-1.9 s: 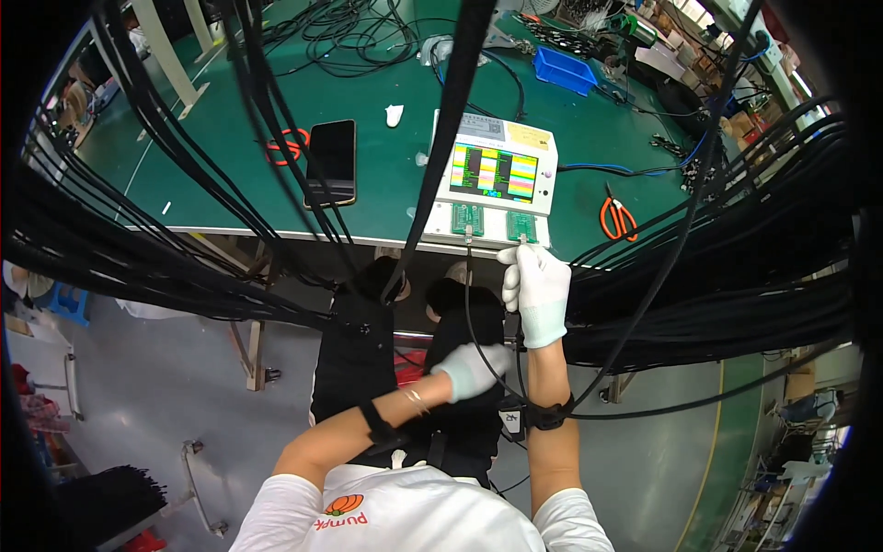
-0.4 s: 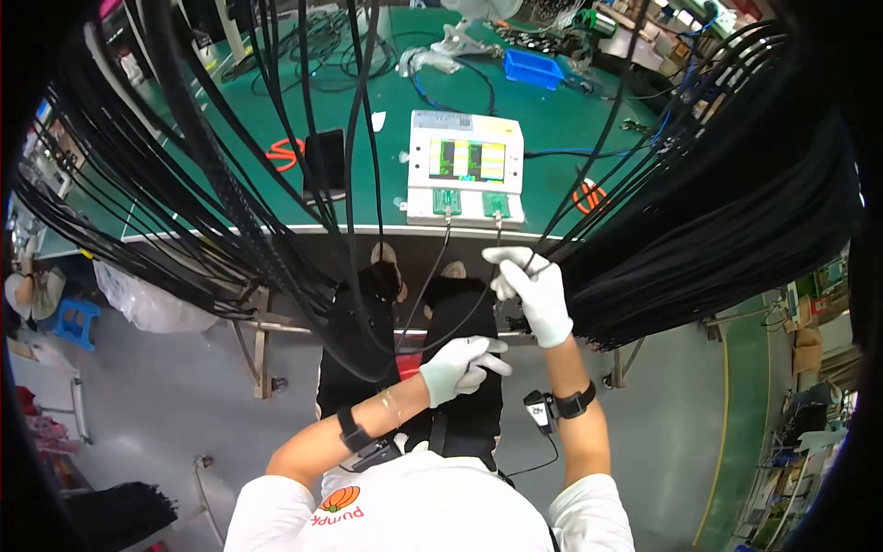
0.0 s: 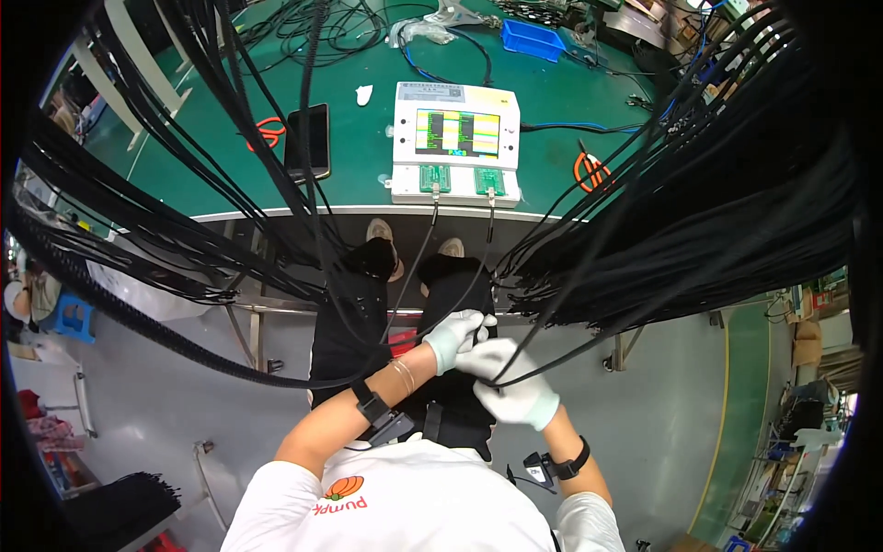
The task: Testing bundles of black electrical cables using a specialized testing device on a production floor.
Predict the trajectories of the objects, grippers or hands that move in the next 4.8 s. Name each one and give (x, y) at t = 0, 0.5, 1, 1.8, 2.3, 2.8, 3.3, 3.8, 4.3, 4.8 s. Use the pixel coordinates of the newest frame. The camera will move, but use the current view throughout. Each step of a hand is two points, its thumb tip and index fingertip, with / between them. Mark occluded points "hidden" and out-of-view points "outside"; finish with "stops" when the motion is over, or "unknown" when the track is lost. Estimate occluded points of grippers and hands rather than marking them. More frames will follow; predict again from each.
black braided cable: (455, 306) (455, 306) (456, 276) (344, 191) (369, 180) (367, 182) (411, 197) (411, 212) hidden hidden
black braided cable: (559, 304) (516, 268) (531, 231) (582, 279) (480, 248) (414, 222) (414, 224) (439, 225) (420, 255) (420, 255)
left hand: (476, 311)/(486, 321) (457, 290)/(459, 273) (449, 205)/(457, 224) (444, 212)/(457, 214) (442, 206)/(462, 217) (433, 202)/(458, 215) (463, 316)/(467, 332) (506, 390)/(498, 399) (300, 243)/(315, 212) (528, 241)/(534, 208)
right hand: (483, 358)/(469, 346) (518, 252)/(505, 250) (498, 202)/(486, 216) (494, 246)/(488, 235) (507, 233)/(489, 243) (499, 210)/(490, 217) (498, 208)/(488, 223) (495, 201)/(487, 219) unknown

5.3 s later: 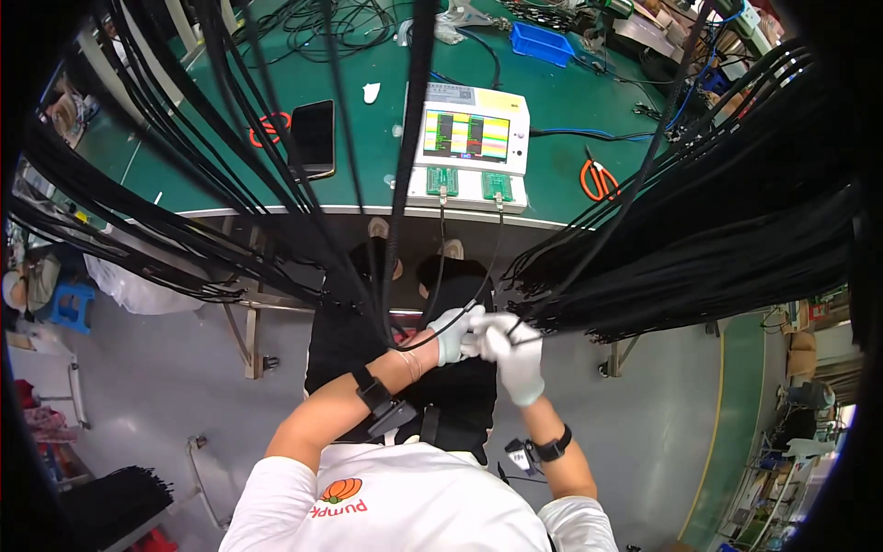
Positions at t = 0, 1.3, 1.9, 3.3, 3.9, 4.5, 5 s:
black braided cable: (439, 331) (344, 250) (461, 168) (359, 231) (505, 220) hidden hidden
black braided cable: (586, 262) (532, 252) (590, 314) (491, 319) (480, 353) (421, 282) (421, 282)
left hand: (484, 314)/(493, 324) (449, 199)/(465, 214) (450, 214)/(465, 225) (421, 244)/(435, 262) (516, 365)/(522, 349) (485, 248)/(505, 248) (480, 308)/(494, 323)
right hand: (490, 330)/(476, 324) (507, 207)/(499, 215) (522, 231)/(508, 241) (506, 222)/(505, 223) (524, 218)/(531, 211) unknown

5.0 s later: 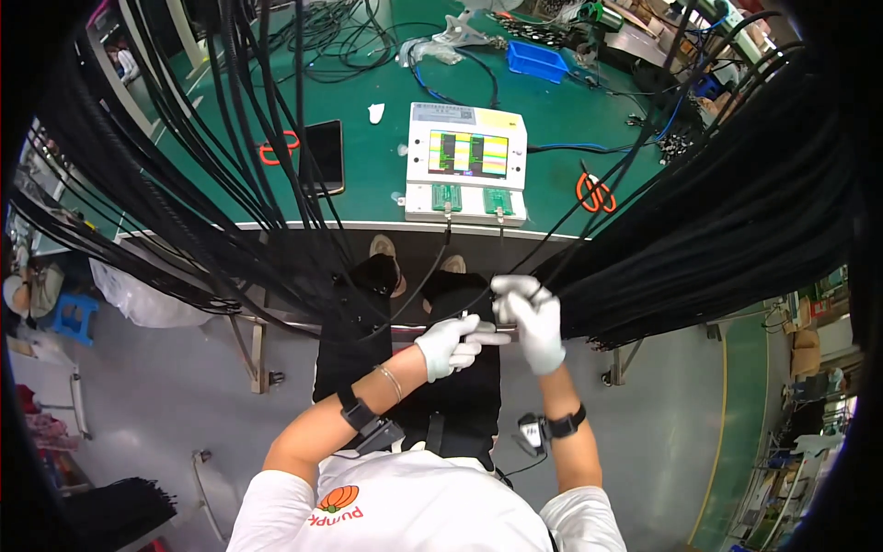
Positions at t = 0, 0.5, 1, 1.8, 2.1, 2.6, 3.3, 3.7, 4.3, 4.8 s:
black braided cable: (421, 287) (421, 287) (454, 318) (335, 248) (336, 249) (323, 248) hidden hidden hidden hidden
black braided cable: (586, 228) (510, 281) (554, 247) (562, 300) (554, 293) (483, 250) (465, 349) (466, 357) (446, 325) (446, 325)
left hand: (478, 318)/(492, 332) (489, 354)/(491, 356) (425, 240)/(427, 235) (465, 262)/(462, 263) (463, 248)/(472, 254) (445, 221)/(461, 233) (424, 228)/(450, 242) (437, 267)/(458, 287) (476, 320)/(471, 278) (468, 275)/(492, 278)
right hand: (508, 297)/(496, 284) (499, 341)/(493, 334) (516, 240)/(517, 236) (487, 263)/(482, 241) (493, 268)/(492, 242) (513, 237)/(497, 230) (501, 233)/(481, 243) (504, 228)/(484, 244) (542, 215)/(555, 206) unknown

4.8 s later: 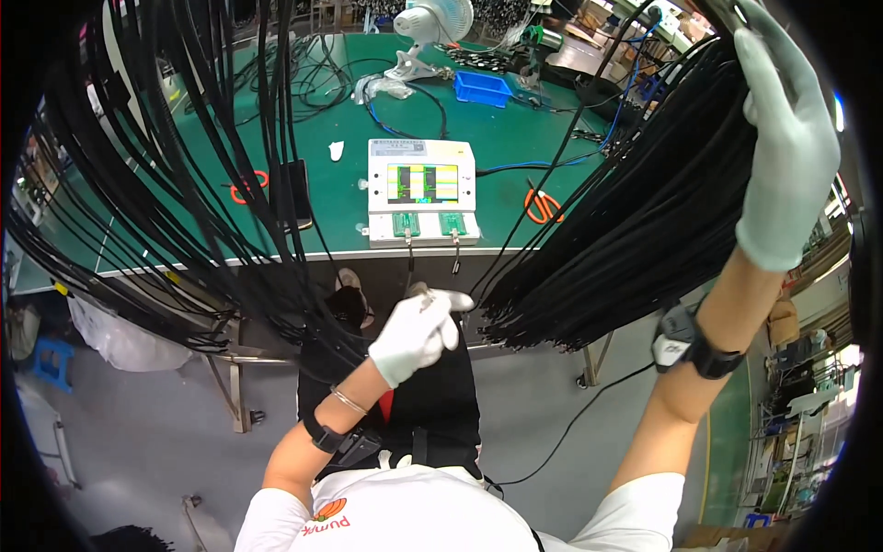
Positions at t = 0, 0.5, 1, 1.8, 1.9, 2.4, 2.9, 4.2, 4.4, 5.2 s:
black braided cable: (410, 273) (410, 273) (410, 273) (427, 305) (429, 310) (420, 347) hidden hidden hidden hidden
black braided cable: (573, 131) (547, 266) (551, 334) (550, 278) (550, 277) (559, 324) (559, 335) (533, 336) (539, 335) (398, 323)
small bundle of black cables: (200, 193) (200, 193) (200, 193) (200, 193) (200, 193) (200, 193) (200, 193) (200, 193) (200, 193) (272, 124)
left hand: (438, 292)/(460, 294) (440, 331)/(453, 341) (467, 348)/(472, 347) (418, 241)/(426, 256) (418, 246)/(429, 262) (408, 255)/(424, 266) (409, 252)/(423, 267) (407, 288)/(418, 303) (418, 340)/(417, 353) (400, 430)/(397, 424)
right hand: (720, 61)/(757, 33) (447, 360)/(434, 350) (474, 326)/(460, 326) (463, 237)/(455, 251) (462, 245)/(454, 260) (449, 298)/(444, 313) (473, 276)/(461, 273) (461, 248)/(466, 255) (462, 243)/(466, 245) (365, 17)/(370, 9)

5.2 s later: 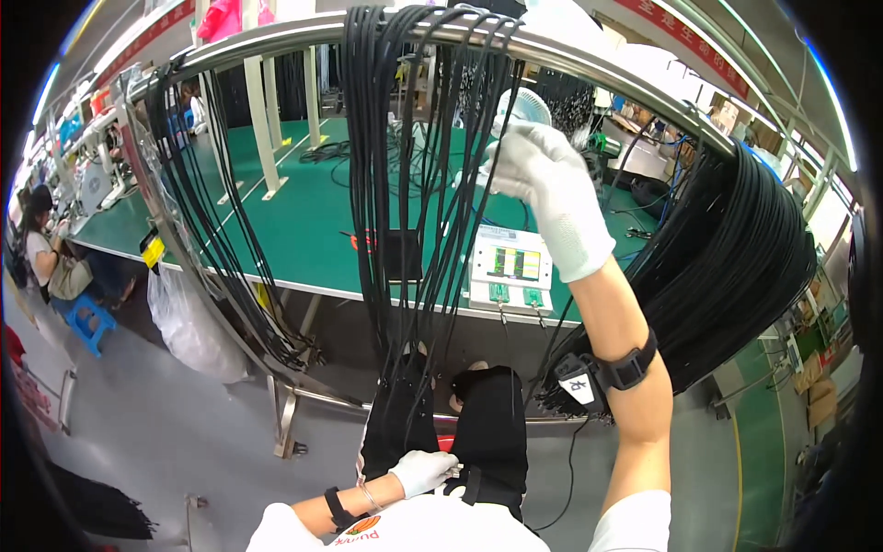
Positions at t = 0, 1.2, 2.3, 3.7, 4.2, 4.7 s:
small bundle of black cables: (414, 193) (424, 163) (416, 191) (342, 210) (312, 187) (237, 251)
large bundle of black cables: (717, 276) (717, 276) (717, 276) (659, 282) (705, 273) (693, 285)
left hand: (453, 472)/(450, 467) (444, 380)/(457, 324) (503, 64)/(449, 14) (418, 62)/(481, 15) (282, 38)/outside (456, 267)/(488, 238)
right hand: (516, 144)/(510, 134) (539, 79)/(536, 89) (496, 102)/(477, 113) (817, 271)/(817, 278) (815, 243)/(814, 233) (735, 158)/(728, 130)

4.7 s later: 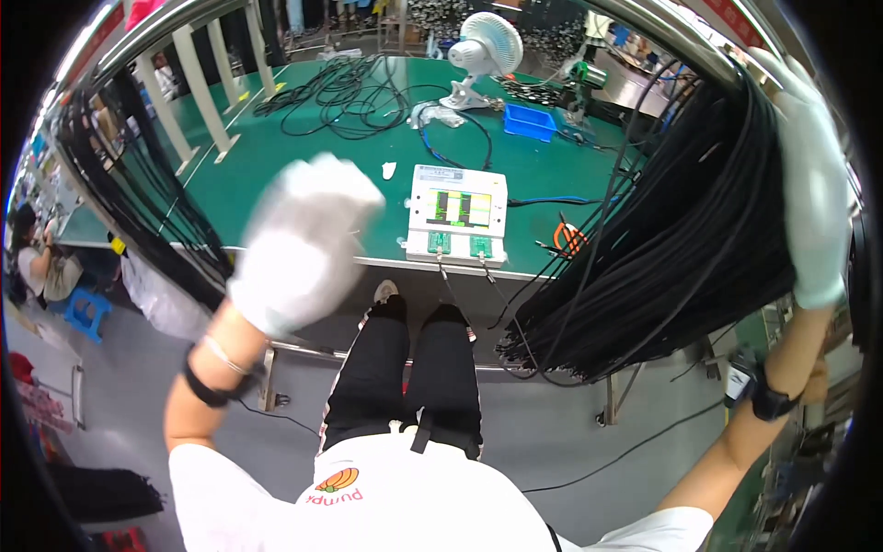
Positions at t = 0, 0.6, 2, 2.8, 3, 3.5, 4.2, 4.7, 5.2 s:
black braided cable: (455, 304) (455, 304) (435, 316) (353, 215) stops
black braided cable: hidden (735, 94) (540, 178) (517, 345) (506, 340) (489, 318) (408, 217) (477, 281) (482, 284)
black braided cable: hidden hidden hidden hidden hidden hidden (569, 109) (549, 237) (555, 349)
large bundle of black cables: (676, 241) (657, 255) stops
left hand: (333, 238)/(357, 203) (390, 282)/(369, 240) (438, 261)/(445, 267) (442, 341)/(453, 349) (446, 335)/(457, 344) (447, 307)/(459, 313) (378, 309)/(390, 320) (440, 339)/(453, 347) (458, 341)/(465, 351)
right hand: (733, 87)/(722, 46) (717, 76)/(722, 30) (480, 261)/(467, 274) (444, 378)/(433, 368) (464, 328)/(457, 323) (463, 304)/(458, 301) (627, 44)/outside (430, 339)/(426, 339) (465, 342)/(462, 335)

